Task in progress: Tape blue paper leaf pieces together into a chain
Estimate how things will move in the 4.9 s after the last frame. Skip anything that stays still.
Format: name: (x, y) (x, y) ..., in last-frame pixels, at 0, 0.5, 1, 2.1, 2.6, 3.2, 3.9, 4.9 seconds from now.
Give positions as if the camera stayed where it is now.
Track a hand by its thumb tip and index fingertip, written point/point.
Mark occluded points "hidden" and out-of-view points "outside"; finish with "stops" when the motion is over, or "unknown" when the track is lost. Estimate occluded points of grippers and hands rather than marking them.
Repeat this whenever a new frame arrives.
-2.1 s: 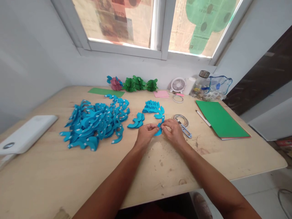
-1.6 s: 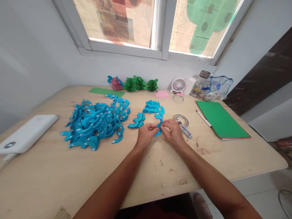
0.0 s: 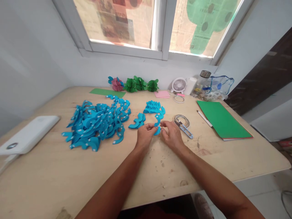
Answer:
light blue utility knife: (186, 131) (186, 131) (186, 131) (186, 131) (186, 131) (186, 131) (184, 129) (179, 125)
left hand: (158, 128)/(158, 126) (160, 127)/(159, 125) (161, 127)/(160, 127) (162, 127)/(162, 127) (163, 128)/(163, 127) (165, 130)/(163, 127) (162, 129)/(162, 129) (162, 128)/(159, 127)
right hand: (163, 130)/(159, 125) (163, 128)/(160, 128) (162, 129)/(162, 130) (163, 126)/(162, 128) (163, 127)/(166, 132) (164, 127)/(167, 131) (183, 119)/(181, 119) (179, 122)/(177, 122)

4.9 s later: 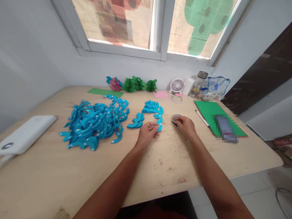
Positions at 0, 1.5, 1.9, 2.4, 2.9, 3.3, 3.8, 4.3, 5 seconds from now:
light blue utility knife: (177, 124) (164, 137) stops
left hand: (160, 127)/(157, 126) (162, 127)/(161, 129) stops
right hand: (177, 122)/(175, 122) (162, 126)/(161, 128) (163, 126)/(162, 128) (162, 127)/(160, 128) (163, 126)/(162, 129) (162, 126)/(161, 128) (164, 125)/(162, 127) (162, 126)/(163, 130) (163, 124)/(164, 129)

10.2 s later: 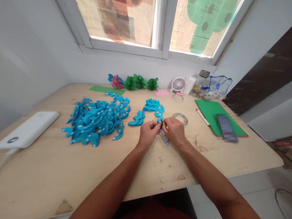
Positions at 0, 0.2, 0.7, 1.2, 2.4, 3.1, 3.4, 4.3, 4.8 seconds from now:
light blue utility knife: (164, 135) (164, 135) (164, 133) (165, 133) (182, 130) stops
left hand: (161, 125)/(161, 130) (161, 124)/(161, 129) (161, 124)/(161, 125) (161, 124)/(162, 125) (160, 124)/(157, 116) (157, 122)/(154, 117) (158, 121)/(155, 120) (158, 122)/(157, 123) (158, 121)/(157, 122)
right hand: (165, 123)/(164, 127) (166, 122)/(165, 126) (170, 118)/(166, 116) (168, 119)/(166, 120) (179, 119)/(177, 112) (162, 127)/(156, 122) (163, 126)/(156, 121) (163, 127)/(156, 119) (162, 127)/(155, 118)

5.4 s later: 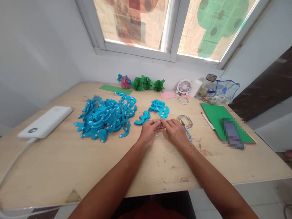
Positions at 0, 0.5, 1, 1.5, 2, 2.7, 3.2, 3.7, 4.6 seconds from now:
blue paper leaf piece: (162, 119) (161, 120) (162, 118) (161, 115) (160, 116) (160, 115) (164, 119) (165, 123) (166, 125)
left hand: (162, 122)/(162, 122) (161, 121)/(161, 122) (160, 120)/(161, 122) (158, 118)/(158, 119) (158, 117)/(158, 119) (157, 117)/(157, 119) (162, 121)/(162, 123) (166, 123)/(166, 127) (167, 125)/(168, 128)
right hand: (167, 128)/(160, 119) (166, 129)/(160, 118) (168, 125)/(164, 118) (159, 135)/(156, 134) (159, 135)/(157, 135) (160, 135)/(159, 137) (169, 124)/(168, 125) stops

